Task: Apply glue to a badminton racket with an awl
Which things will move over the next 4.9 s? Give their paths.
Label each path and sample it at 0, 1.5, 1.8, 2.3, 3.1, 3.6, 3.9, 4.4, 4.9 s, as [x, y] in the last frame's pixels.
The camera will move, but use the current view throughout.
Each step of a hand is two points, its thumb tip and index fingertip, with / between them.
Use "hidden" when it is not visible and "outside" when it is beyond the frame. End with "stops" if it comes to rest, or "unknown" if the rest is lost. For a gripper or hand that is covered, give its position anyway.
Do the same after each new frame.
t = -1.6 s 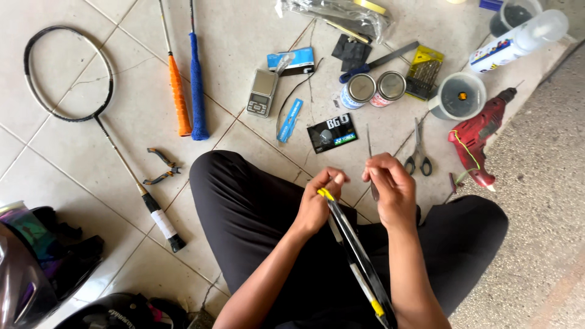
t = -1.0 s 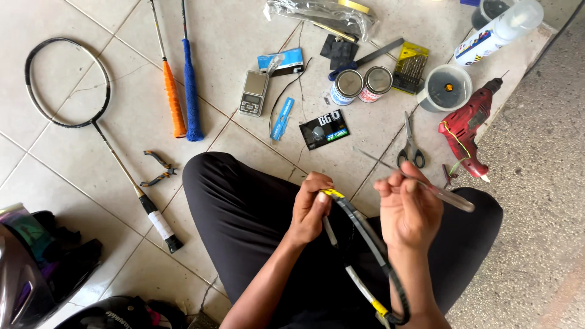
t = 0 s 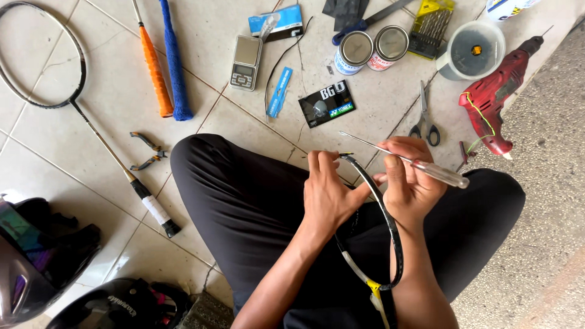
black and yellow badminton racket: [366, 224] [350, 249] [374, 228] [376, 222] [383, 216] [385, 237] [373, 246] [365, 258] [363, 253]
clear-handled awl: [411, 162] [406, 177] [413, 151] [404, 138] [468, 164] [521, 193] [463, 203] [446, 244] [431, 222]
left hand: [379, 176]/[338, 159] [334, 237]/[280, 171] [364, 163]/[325, 134] [383, 165]/[347, 133] [379, 153]/[351, 106] [361, 169]/[362, 160] [331, 177]/[340, 174] [335, 185]/[330, 164] [335, 181]/[329, 162]
right hand: [387, 154]/[390, 144] [391, 168]/[398, 164] [401, 134]/[387, 131] [378, 135]/[381, 126] [451, 158]/[457, 152] [498, 182]/[507, 175] [440, 191]/[448, 188] [418, 222]/[433, 232] [407, 205]/[420, 213]

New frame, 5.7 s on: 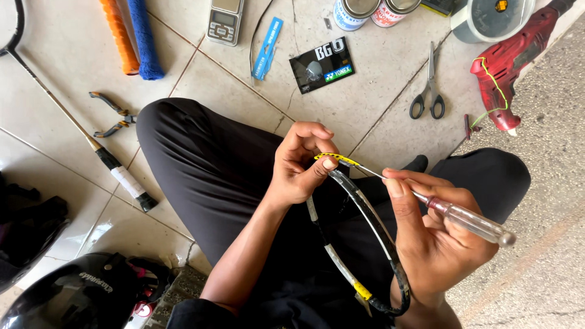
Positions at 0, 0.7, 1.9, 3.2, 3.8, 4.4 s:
black and yellow badminton racket: [356, 238] [358, 239] [361, 241] [361, 239] [360, 243] [370, 209]
clear-handled awl: [431, 203] [455, 226] [436, 206] [453, 213] [448, 222] [526, 203]
left hand: [333, 161]/[327, 136] [331, 161]/[324, 139] [338, 161]/[333, 156] [331, 162]/[328, 155] [335, 167]/[331, 161] [327, 142]/[322, 141]
right hand: [396, 178]/[410, 191] [424, 195]/[467, 216] [403, 184]/[417, 194] [420, 190]/[433, 199] [406, 188]/[429, 205] [493, 177]/[503, 180]

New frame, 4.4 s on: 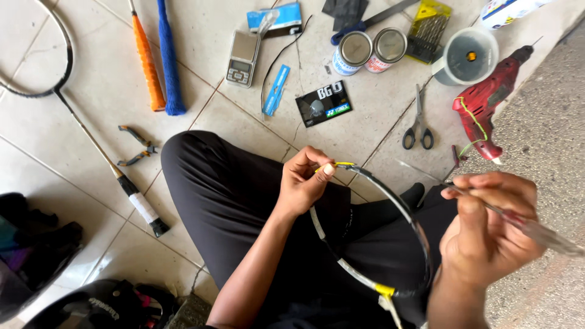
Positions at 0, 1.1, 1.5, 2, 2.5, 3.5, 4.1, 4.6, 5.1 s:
black and yellow badminton racket: [371, 230] [501, 172] [485, 171] [474, 143] stops
clear-handled awl: [498, 212] outside outside outside outside [538, 116] [411, 100] [411, 89] [398, 107]
red electric drill: [484, 101] [484, 101] [484, 101] [502, 89] [547, 47] [525, 51] stops
blue and black card with glue: [275, 19] [275, 19] [275, 19] [275, 19] [275, 19] [275, 19] [275, 21] [306, 84] [363, 144]
left hand: [332, 168]/[327, 167] [490, 147]/[487, 150] [464, 137]/[456, 130] [515, 133]/[522, 105] [552, 69]/[583, 63] [360, 128]/[360, 144] [243, 21]/[243, 15] [286, 62]/[295, 58] [319, 126]/[314, 74]
right hand: [470, 192]/[479, 194] outside outside outside outside [512, 130]/[539, 72] [414, 113]/[401, 106] [415, 92]/[410, 81] [385, 125]/[396, 119]

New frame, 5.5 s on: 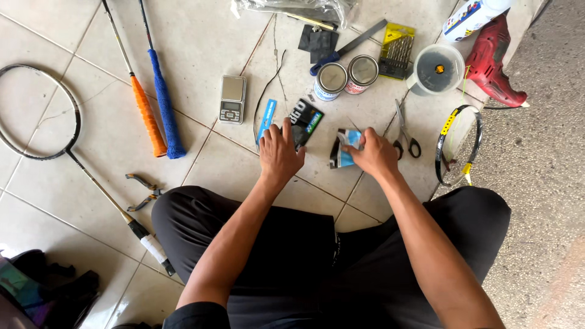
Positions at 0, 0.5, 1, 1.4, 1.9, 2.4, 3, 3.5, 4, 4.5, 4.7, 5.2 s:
clear-handled awl: [363, 136] [370, 124] [372, 124] [364, 114] [373, 117] [378, 110] [354, 137] [356, 139] [351, 133] [354, 129] [351, 129] [348, 127]
blue and black card with glue: [346, 148] [349, 124] [344, 134] [338, 138] [340, 141] [330, 127] stops
left hand: [304, 151]/[286, 120] [352, 184]/[347, 163] [356, 190]/[348, 160] [347, 186]/[336, 161] [343, 192]/[335, 169] [340, 177]/[327, 153] [334, 175]/[324, 150] [343, 170]/[332, 169] [287, 58]/[278, 43] [278, 10]/[275, 19] outside outside
right hand: [346, 150]/[364, 146] [350, 124]/[366, 132] [349, 132]/[368, 131] [346, 122]/[357, 115] [352, 122]/[356, 121] [378, 115]/[381, 115] [356, 142]/[353, 137] [362, 127]/[366, 130] [361, 124]/[353, 113] [360, 122]/[355, 108] [357, 122]/[352, 111] [353, 125]/[349, 117]

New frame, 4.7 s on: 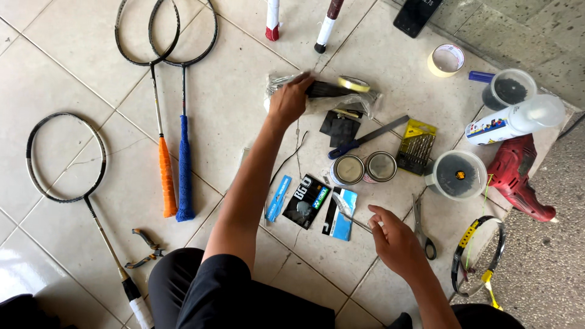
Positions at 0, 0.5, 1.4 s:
left hand: [298, 91]/[314, 76] [309, 82]/[308, 83] [300, 76]/[310, 77]

